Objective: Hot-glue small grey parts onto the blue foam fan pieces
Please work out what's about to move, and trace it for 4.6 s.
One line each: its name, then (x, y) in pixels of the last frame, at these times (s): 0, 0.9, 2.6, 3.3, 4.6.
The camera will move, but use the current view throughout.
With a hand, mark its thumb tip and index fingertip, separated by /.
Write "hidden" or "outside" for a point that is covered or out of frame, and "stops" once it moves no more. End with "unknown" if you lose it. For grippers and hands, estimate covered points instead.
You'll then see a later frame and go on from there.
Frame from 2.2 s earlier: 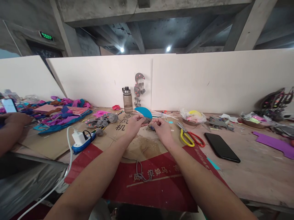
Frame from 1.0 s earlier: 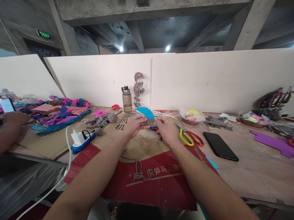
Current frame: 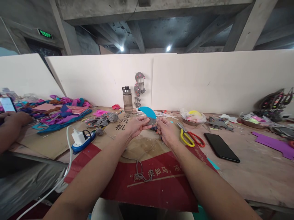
blue foam fan piece: (148, 114) (149, 114) (145, 108) (142, 109) (146, 112)
dark blue hot glue gun: (155, 128) (155, 128) (157, 129) (163, 117) (155, 118)
left hand: (150, 120)/(151, 120) (150, 119)/(150, 121) (142, 113)/(140, 114) (139, 114)/(137, 114) (143, 117)/(141, 117)
right hand: (157, 118)/(157, 122) (154, 120)/(153, 122) (159, 120)/(157, 124) (162, 122)/(161, 120) (154, 125)/(155, 117)

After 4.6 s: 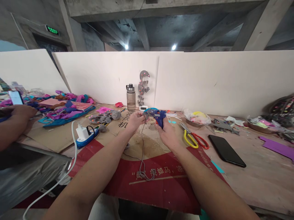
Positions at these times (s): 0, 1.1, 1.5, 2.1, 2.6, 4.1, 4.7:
blue foam fan piece: (150, 111) (149, 109) (147, 109) (150, 109) (154, 112) (159, 113) (160, 113)
dark blue hot glue gun: (159, 117) (160, 117) (160, 116) (161, 124) (156, 128) stops
left hand: (147, 116)/(145, 116) (146, 114)/(143, 114) (144, 112)/(141, 113) (146, 113)/(142, 114) (149, 116)/(147, 115) (151, 114)/(149, 116) (151, 114)/(151, 116)
right hand: (158, 124)/(159, 116) (159, 124)/(160, 115) (160, 124)/(160, 114) (159, 129)/(161, 130) (149, 123)/(155, 119) (160, 117)/(158, 119) (159, 117)/(158, 120)

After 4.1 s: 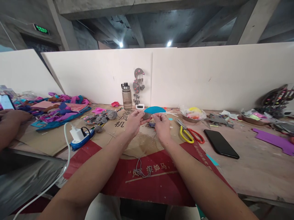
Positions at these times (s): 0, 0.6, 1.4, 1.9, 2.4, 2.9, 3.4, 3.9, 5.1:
blue foam fan piece: (154, 111) (154, 110) (145, 111) (146, 110) (145, 110) (147, 110) (147, 110) (141, 109) (133, 102)
dark blue hot glue gun: (152, 125) (152, 125) (152, 125) (152, 125) (152, 125) hidden hidden hidden (161, 120)
grey yarn strand: (140, 167) (140, 167) (140, 167) (143, 167) (143, 167) (143, 167) (143, 166) hidden (141, 155)
left hand: (146, 112)/(144, 114) (146, 112)/(146, 114) (150, 117)/(149, 121) (151, 116)/(148, 119) (148, 115)/(145, 117) (149, 116)/(147, 117) (149, 115)/(148, 117) (144, 112)/(142, 115) (137, 106)/(136, 109)

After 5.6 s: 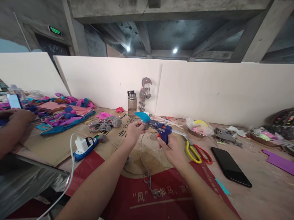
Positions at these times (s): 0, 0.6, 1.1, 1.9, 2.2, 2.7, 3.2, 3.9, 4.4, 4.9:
dark blue hot glue gun: (163, 130) (161, 131) (162, 131) (163, 131) (165, 130) (167, 137) (170, 145) stops

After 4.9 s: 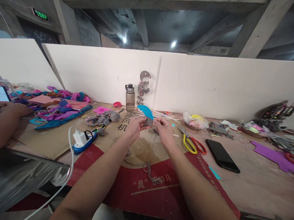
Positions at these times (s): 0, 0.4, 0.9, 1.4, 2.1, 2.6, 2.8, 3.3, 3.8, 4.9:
blue foam fan piece: (147, 113) (147, 113) (148, 113) (155, 114) (156, 115) (156, 116) (145, 109) (140, 108) (141, 108) (148, 114)
dark blue hot glue gun: (170, 136) (170, 136) (170, 136) (170, 136) (170, 136) (170, 136) (170, 136) (163, 134) (169, 117) (158, 122)
grey yarn strand: (148, 169) (148, 168) (148, 169) (148, 168) (148, 168) (148, 168) (151, 163) (143, 144) stops
left hand: (147, 118)/(148, 119) (147, 118)/(148, 118) (147, 117)/(148, 117) (154, 123)/(152, 120) (150, 118)/(148, 118) (150, 116)/(147, 118) (139, 111)/(138, 113) (134, 110)/(132, 112) (136, 111)/(134, 112) (147, 117)/(142, 117)
right hand: (155, 120)/(154, 123) (156, 120)/(155, 122) (156, 119)/(155, 122) (155, 121)/(155, 122) (155, 122)/(153, 122) (154, 122)/(152, 123) (149, 124)/(147, 125) (163, 137)/(167, 137) (165, 125)/(166, 122) (156, 127)/(156, 121)

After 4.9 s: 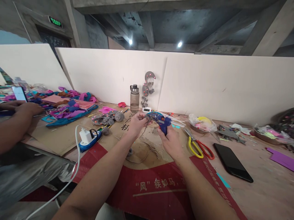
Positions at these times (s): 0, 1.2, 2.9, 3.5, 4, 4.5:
dark blue hot glue gun: (163, 123) (163, 124) (164, 128) (172, 136) stops
left hand: (151, 117)/(146, 118) (150, 118)/(146, 117) (145, 114)/(140, 113) (147, 116)/(145, 115) stops
right hand: (160, 128)/(160, 122) (160, 129)/(160, 125) (161, 135)/(162, 136) (147, 122)/(151, 118) (155, 120)/(155, 122) (156, 119)/(155, 121)

